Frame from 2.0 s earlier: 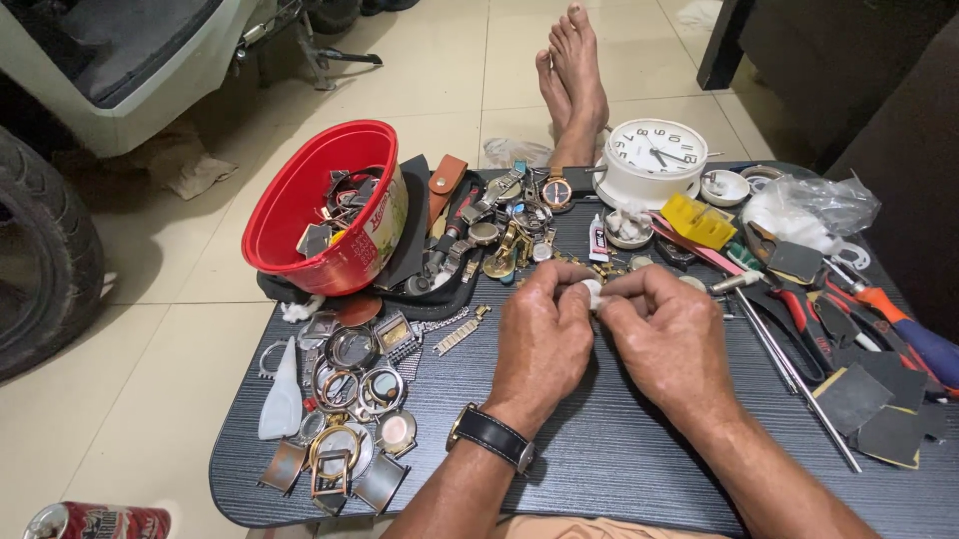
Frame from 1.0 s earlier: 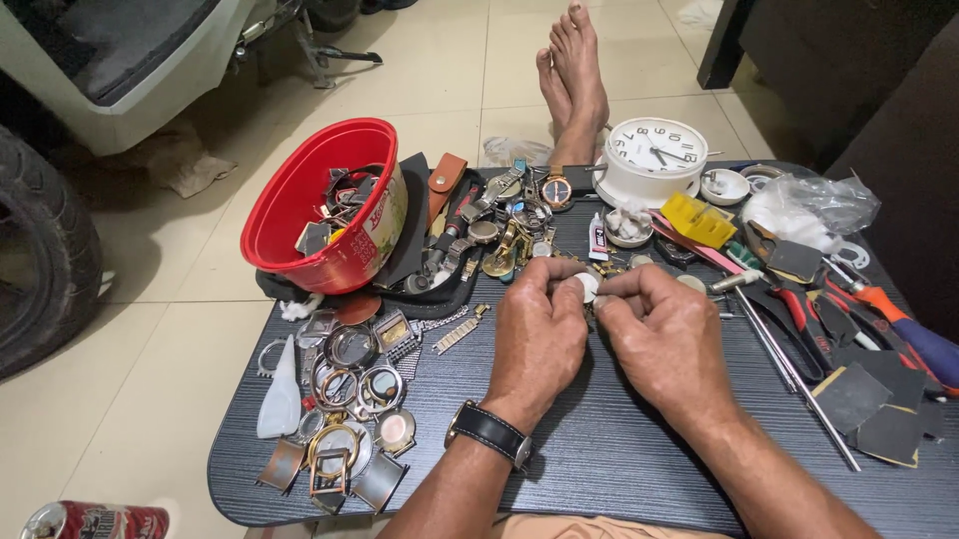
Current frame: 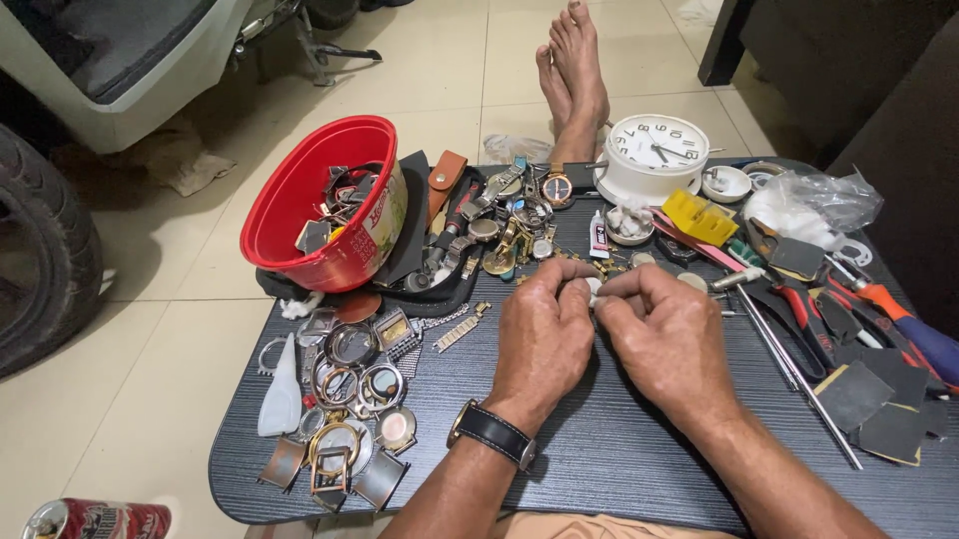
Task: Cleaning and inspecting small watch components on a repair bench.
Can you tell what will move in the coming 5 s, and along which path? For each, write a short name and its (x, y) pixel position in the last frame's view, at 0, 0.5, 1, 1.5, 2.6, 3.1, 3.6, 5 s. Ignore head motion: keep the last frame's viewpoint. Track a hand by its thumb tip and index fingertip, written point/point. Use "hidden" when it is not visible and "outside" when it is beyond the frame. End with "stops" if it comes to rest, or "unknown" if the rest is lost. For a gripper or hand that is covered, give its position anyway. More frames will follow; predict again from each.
small white round watch dial: (592, 287) (590, 286) (586, 280) (589, 286) (581, 282) (580, 284) (552, 285) hidden
left hand: (573, 289)/(597, 279) (574, 287)/(585, 256) (580, 288)/(585, 263) (572, 285)/(580, 267) (573, 289)/(585, 269) (570, 288)/(583, 271) (544, 285)/(547, 276) (463, 302)/(468, 298)
right hand: (608, 310)/(599, 294) (621, 306)/(609, 289) (622, 306)/(610, 292) (615, 309)/(603, 296) (609, 306)/(596, 292) (620, 298)/(608, 282) (663, 295)/(657, 279) (512, 328)/(504, 300)

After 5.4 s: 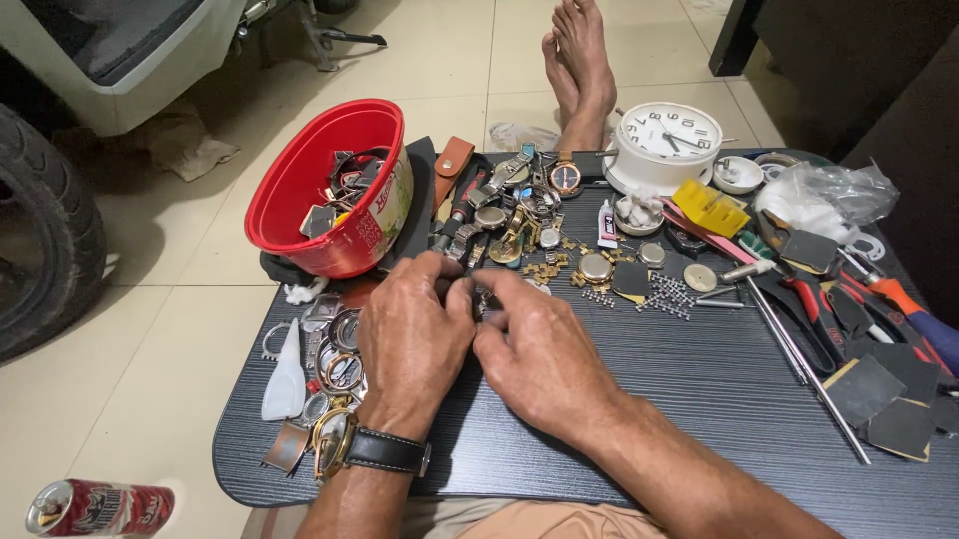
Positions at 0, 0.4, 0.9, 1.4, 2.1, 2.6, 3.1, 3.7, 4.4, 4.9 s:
left hand: (459, 290)/(458, 279) (535, 308)/(515, 287) (523, 312)/(513, 302) (599, 278)/(578, 262) (597, 267)/(578, 258) (546, 296)/(544, 297) (524, 290)/(514, 286) (512, 232)/(511, 227) (472, 237)/(462, 228) (524, 258)/(517, 253)
right hand: (493, 333)/(482, 274) (607, 304)/(595, 280) (671, 301)/(673, 291) (695, 290)/(695, 279) (702, 284)/(711, 280) (687, 295)/(697, 285) (685, 297)/(691, 287) (684, 299)/(688, 288) (683, 300)/(688, 290) (651, 320)/(654, 314)

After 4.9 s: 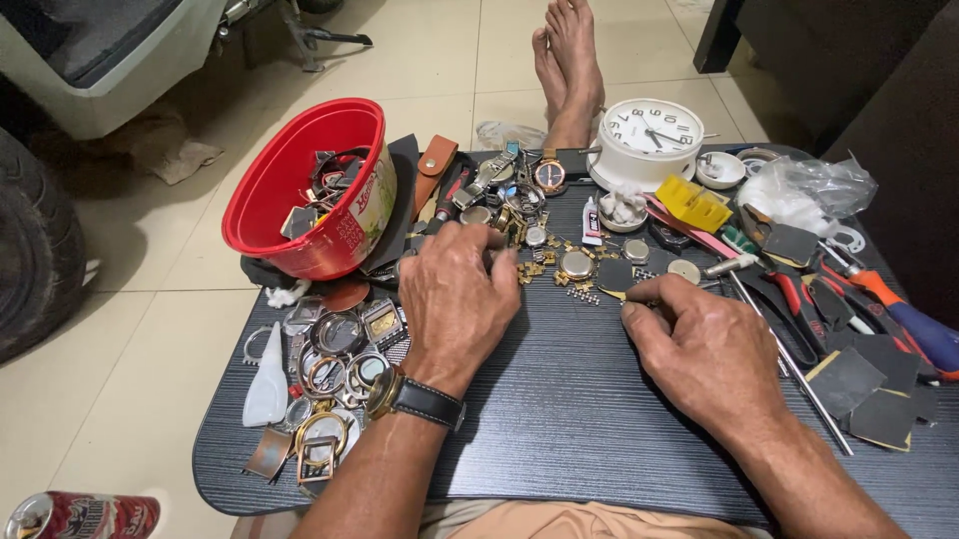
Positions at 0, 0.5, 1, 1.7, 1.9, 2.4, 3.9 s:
rectangular silver watch with metal band: (382, 322) (382, 322) (382, 322) (465, 296) (491, 288) (562, 267) (588, 303)
left hand: (506, 255)/(499, 249) (535, 273)/(531, 273) (513, 259)/(508, 261) (418, 336)/(391, 320) (401, 336)/(390, 313) (540, 280)/(539, 256) (581, 272)/(575, 273)
right hand: (634, 314)/(637, 308) (649, 299)/(656, 288) (651, 305)/(667, 286) (639, 307)/(652, 295) (639, 308)/(652, 297) (646, 285)/(643, 256) (656, 307)/(654, 296)

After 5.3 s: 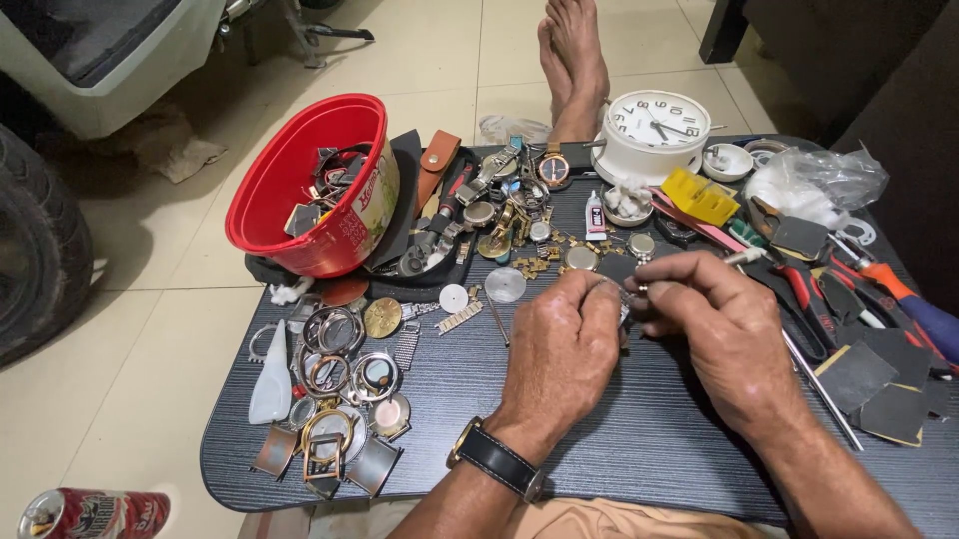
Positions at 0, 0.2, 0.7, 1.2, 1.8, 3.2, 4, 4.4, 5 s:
rectangular silver watch with metal band: (625, 307) (629, 306) (623, 307) (627, 309) (629, 308) (614, 313) (604, 311) (594, 309) (564, 295)
small dark sandpaper piece: (616, 269) (616, 269) (616, 269) (616, 269) (616, 269) (616, 269) (616, 269) (616, 269) (668, 256)
left hand: (606, 295)/(617, 308) (613, 300)/(613, 299) (609, 297)/(612, 301) (605, 299)/(611, 314) (611, 289)/(611, 314) (601, 287)/(608, 301) (590, 285)/(596, 297) (581, 282)/(590, 293) (544, 266)/(556, 278)
right hand: (660, 294)/(638, 279) (648, 300)/(665, 253) (636, 307)/(626, 287) (634, 312)/(610, 277) (648, 283)/(650, 274) (630, 308)/(621, 290) (653, 298)/(656, 291) (658, 293)/(656, 290) (640, 301)/(636, 284)

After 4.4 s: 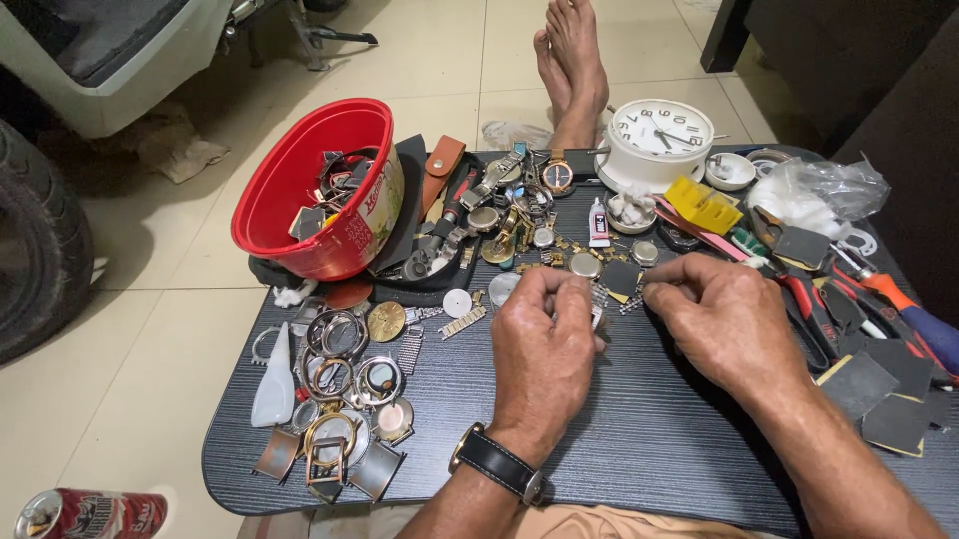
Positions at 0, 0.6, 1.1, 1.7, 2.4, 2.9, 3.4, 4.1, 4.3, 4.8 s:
rectangular silver watch with metal band: (595, 313) (565, 299) (569, 300) (581, 306) (596, 311) (602, 311) (597, 307) stops
small dark sandpaper piece: (620, 277) (669, 260) (675, 266) stops
left hand: (582, 286)/(590, 296) (545, 269)/(557, 282) (545, 274)/(559, 282) (554, 277)/(571, 284) (573, 280)/(592, 295) (572, 281)/(591, 293) (568, 277)/(587, 287) stops
right hand: (658, 297)/(656, 294) (641, 305)/(636, 288) (604, 316)/(609, 324) (637, 293)/(624, 296) (627, 291)/(630, 270) (627, 289)/(634, 271) (623, 301)/(636, 262) (620, 301)/(635, 269) (616, 305)/(626, 274) (628, 298)/(632, 257)

